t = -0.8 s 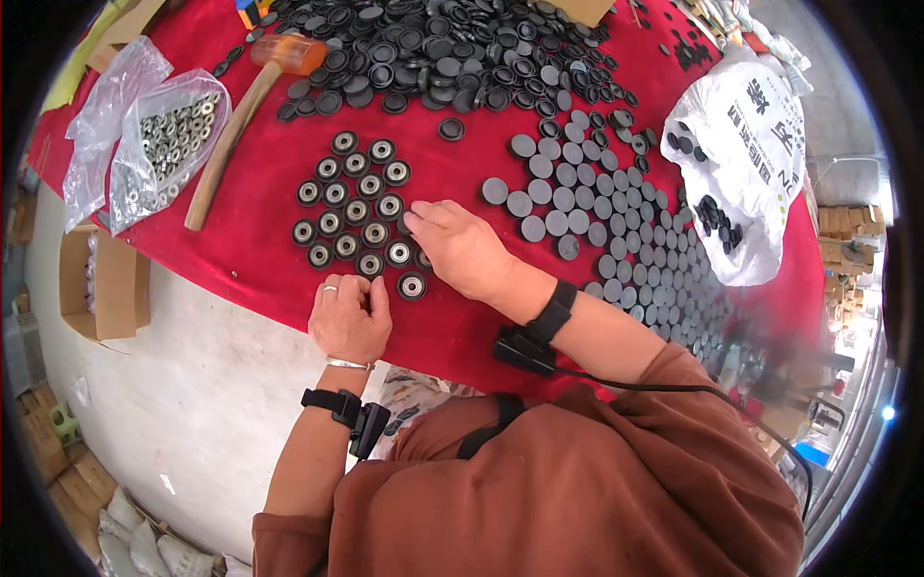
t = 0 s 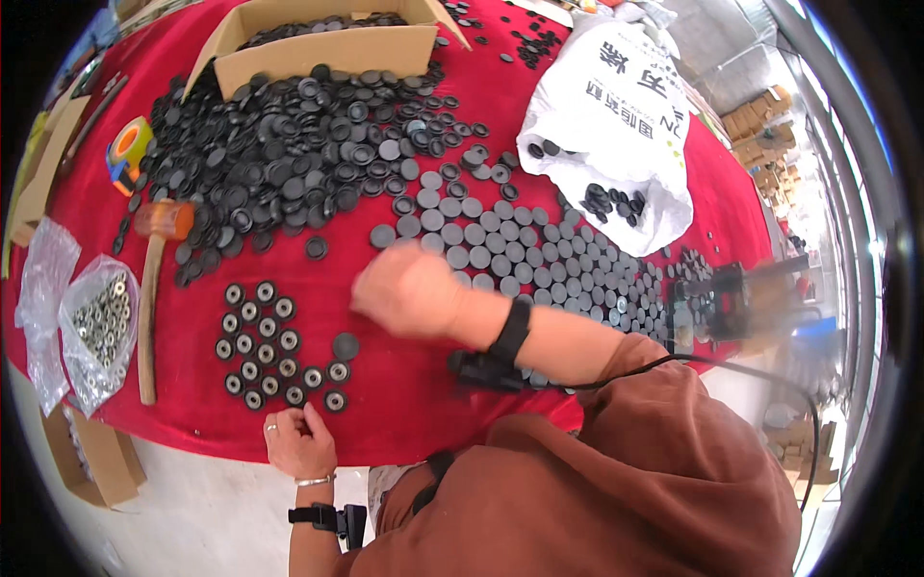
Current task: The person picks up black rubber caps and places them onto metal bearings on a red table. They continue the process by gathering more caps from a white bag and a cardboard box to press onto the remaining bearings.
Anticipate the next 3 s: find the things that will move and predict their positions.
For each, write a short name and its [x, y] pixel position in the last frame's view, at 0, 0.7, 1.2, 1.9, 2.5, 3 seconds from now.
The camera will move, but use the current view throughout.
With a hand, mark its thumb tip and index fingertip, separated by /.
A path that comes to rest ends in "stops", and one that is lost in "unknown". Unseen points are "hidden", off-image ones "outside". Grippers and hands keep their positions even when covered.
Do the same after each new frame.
black round rubber cap: [346, 317] [378, 292] [363, 332] [363, 367] [370, 409] [351, 409]
left hand: [305, 406]/[302, 421] [307, 404]/[305, 419] [308, 400]/[306, 416] [345, 387]/[334, 372] [366, 423]/[357, 390] [365, 431]/[341, 388]
right hand: [371, 309]/[372, 300] [380, 274]/[384, 275] [369, 310]/[361, 325] [374, 358]/[357, 359] [385, 391]/[366, 406] [357, 395]/[345, 406]

